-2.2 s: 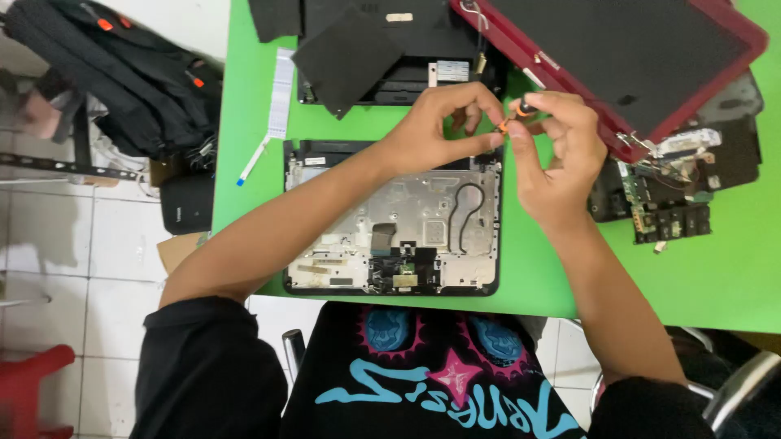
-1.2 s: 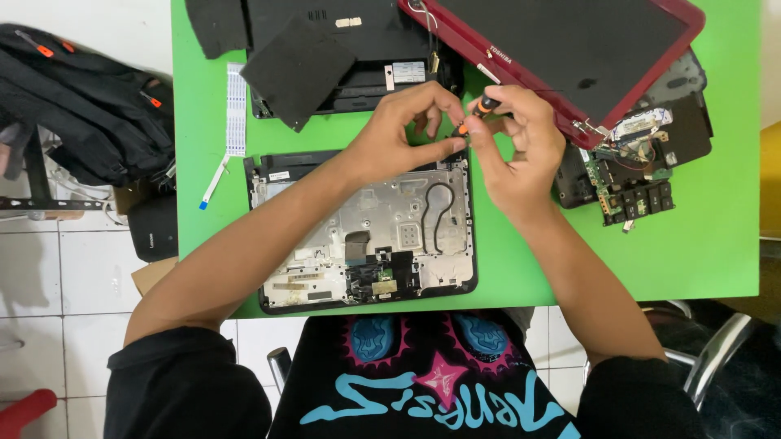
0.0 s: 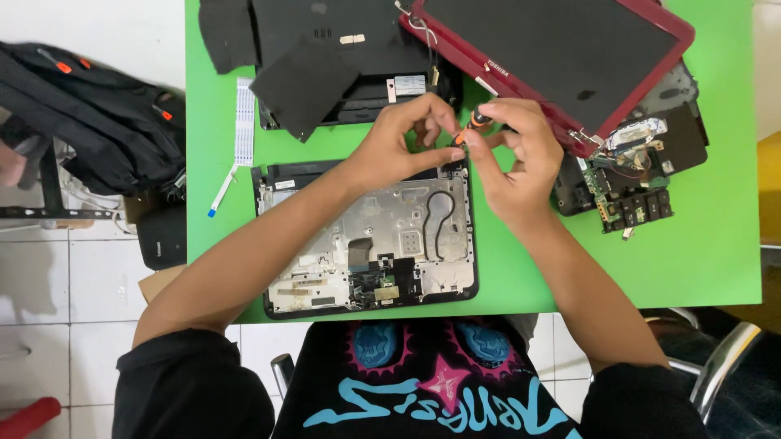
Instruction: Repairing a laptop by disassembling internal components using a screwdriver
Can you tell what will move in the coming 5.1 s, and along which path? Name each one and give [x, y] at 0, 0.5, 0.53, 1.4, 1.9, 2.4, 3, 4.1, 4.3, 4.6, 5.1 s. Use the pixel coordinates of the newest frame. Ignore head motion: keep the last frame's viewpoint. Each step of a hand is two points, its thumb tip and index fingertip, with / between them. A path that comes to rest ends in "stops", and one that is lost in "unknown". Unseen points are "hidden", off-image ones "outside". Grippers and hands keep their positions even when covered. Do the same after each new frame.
orange and black screwdriver: [470, 128] [469, 125] [469, 123] [474, 135] [468, 129] [485, 122] [476, 123] [467, 126] [472, 122] [464, 129] [465, 124]
left hand: [459, 154]/[452, 130] [460, 151]/[460, 127] [458, 149]/[459, 127] [461, 157]/[468, 146] [461, 156]/[460, 130] [443, 130]/[468, 118] [456, 147]/[462, 131] [456, 153]/[463, 122] [458, 155]/[465, 118] [461, 160]/[459, 122] [462, 153]/[458, 131]
right hand: [471, 130]/[487, 105] [471, 127]/[485, 101] [473, 127]/[484, 100] [467, 135]/[481, 115] [464, 138]/[480, 109] [486, 125]/[508, 96] [478, 126]/[491, 99] [470, 130]/[477, 102] [475, 131]/[484, 101] [466, 126]/[478, 107] [460, 123]/[475, 105]

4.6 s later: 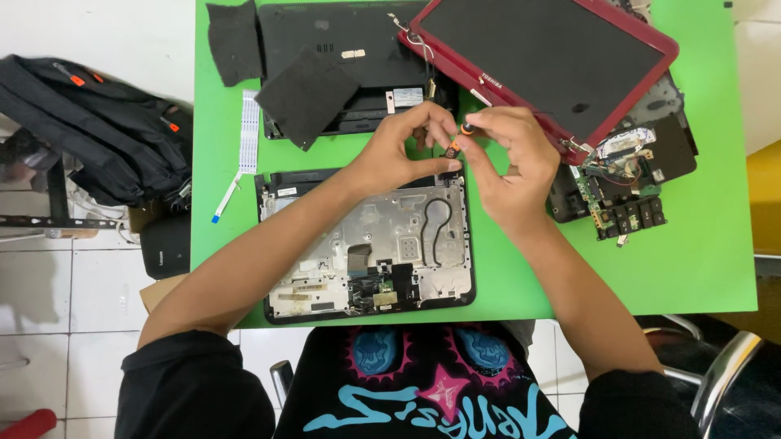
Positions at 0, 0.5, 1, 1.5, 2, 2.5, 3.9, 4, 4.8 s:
orange and black screwdriver: [460, 138] [461, 133] [462, 135] [460, 135] [461, 134] [497, 129] [477, 136] stops
left hand: [458, 168]/[456, 131] [459, 161]/[455, 141] [460, 162]/[454, 142] [455, 165]/[455, 141] [458, 166]/[454, 127] [433, 125]/[447, 129] [430, 176]/[432, 155] [430, 180]/[426, 164] [431, 180]/[437, 174]
right hand: [461, 135]/[473, 117] [456, 132]/[470, 115] [463, 134]/[474, 113] [456, 139]/[470, 118] [459, 141]/[470, 116] [511, 129]/[549, 102] [495, 130]/[531, 102] [495, 132]/[530, 103] [494, 138]/[526, 108]

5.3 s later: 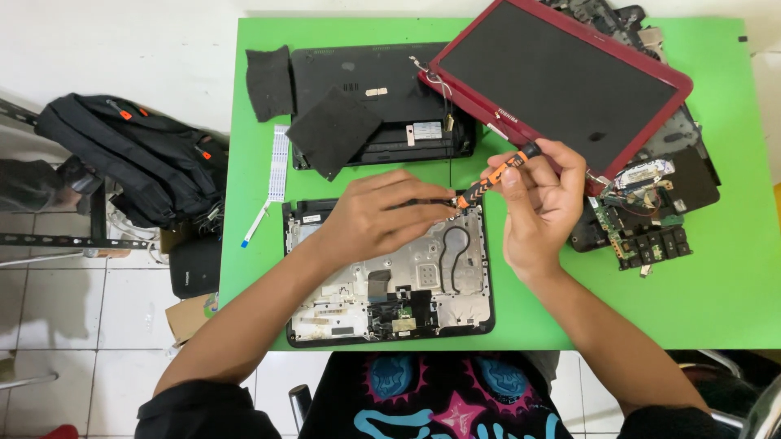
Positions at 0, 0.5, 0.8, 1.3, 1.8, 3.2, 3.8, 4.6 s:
orange and black screwdriver: [495, 176] [495, 176] [497, 175] [537, 180] [532, 176] [497, 243] [500, 247] [496, 252]
left hand: [446, 215]/[453, 217] [441, 217]/[453, 214] [439, 207]/[450, 202] [431, 220]/[430, 207] [446, 208]/[445, 195] [443, 218]/[445, 221] [445, 226]/[456, 224] [451, 210]/[452, 214]
right hand: [513, 171]/[541, 145] [514, 171]/[541, 144] [515, 169]/[546, 143] [537, 161]/[574, 143] [533, 154]/[552, 130] [476, 246]/[464, 222] [483, 248]/[467, 227] [483, 257]/[468, 235]

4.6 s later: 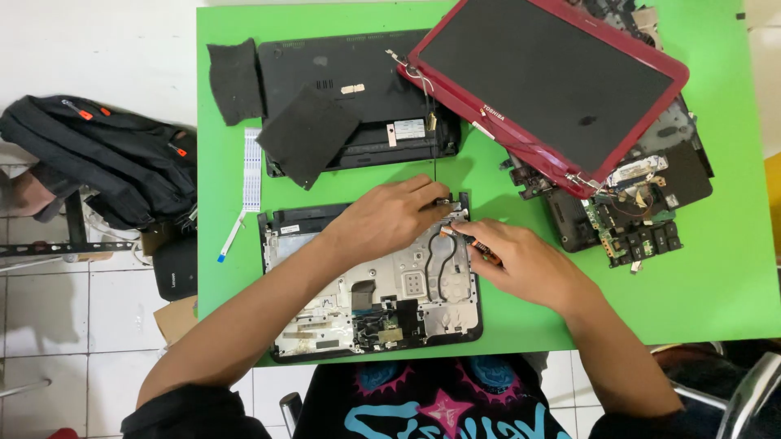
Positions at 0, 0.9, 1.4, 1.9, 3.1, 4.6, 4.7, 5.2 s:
orange and black screwdriver: [486, 251] [489, 247] [489, 245] [492, 244] [487, 231] [490, 230] [492, 230] [504, 221]
left hand: [439, 211]/[440, 214] [449, 236]/[445, 227] [450, 239]/[437, 230] [451, 235]/[442, 225] [451, 222]/[444, 220] [456, 231]/[440, 232] [455, 229]/[441, 230] [455, 241]/[438, 232]
right hand: [472, 256]/[457, 234] [472, 251]/[457, 231] [474, 251]/[458, 233] [473, 239]/[456, 230] [462, 223]/[455, 211] [466, 223]/[458, 214] [465, 224]/[458, 212] [475, 222]/[469, 199]

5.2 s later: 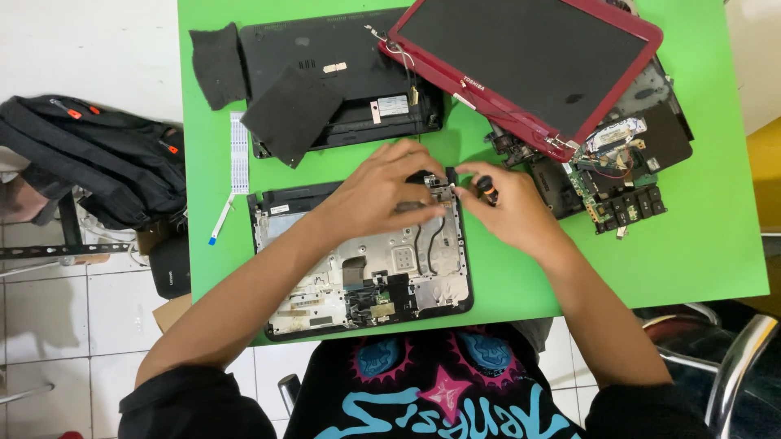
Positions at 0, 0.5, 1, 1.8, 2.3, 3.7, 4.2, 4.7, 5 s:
orange and black screwdriver: [489, 193] [494, 193] [494, 210] [493, 208] [491, 217] [488, 217] [486, 217] [505, 198] [483, 204]
left hand: [441, 213]/[425, 206] [439, 219]/[445, 167] [440, 217]/[442, 156] [439, 220]/[444, 160] [438, 219]/[441, 164] [437, 212]/[438, 161] [437, 213]/[441, 162] [432, 204]/[437, 163] [431, 198]/[432, 178]
right hand: [462, 195]/[455, 173] [462, 192]/[461, 182] [460, 187]/[452, 182] [457, 187]/[454, 184] [447, 215]/[459, 216] [451, 217]/[440, 204] [449, 215]/[441, 207] [462, 200]/[455, 166] [446, 211]/[444, 190]

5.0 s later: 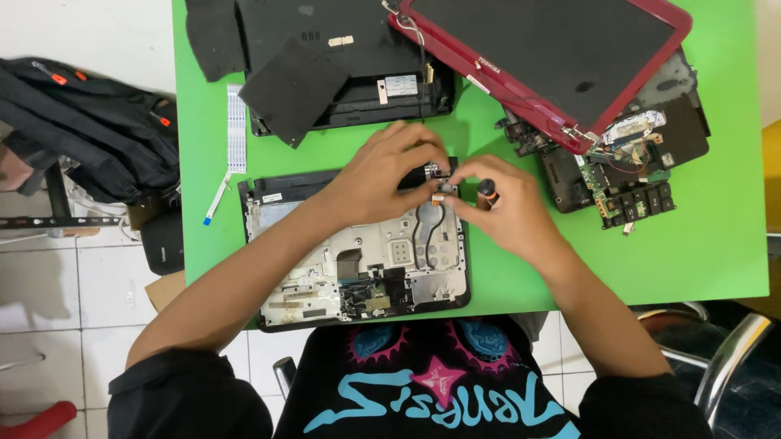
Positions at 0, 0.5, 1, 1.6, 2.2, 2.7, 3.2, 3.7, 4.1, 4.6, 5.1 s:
orange and black screwdriver: [491, 196] [475, 221] [472, 238] [467, 239] [476, 221] [485, 208] [477, 196] stops
left hand: [436, 188]/[438, 167] [434, 204]/[428, 194] [433, 205]/[425, 196] [433, 203]/[428, 194] [432, 166]/[432, 158] [439, 177]/[436, 168] [439, 188]/[425, 180] stops
right hand: [451, 201]/[450, 180] [455, 203]/[451, 204] [464, 222]/[457, 217] [458, 221]/[460, 221] [446, 211]/[445, 198] [456, 186]/[457, 182] [449, 190]/[459, 183] [451, 186]/[454, 182] stops

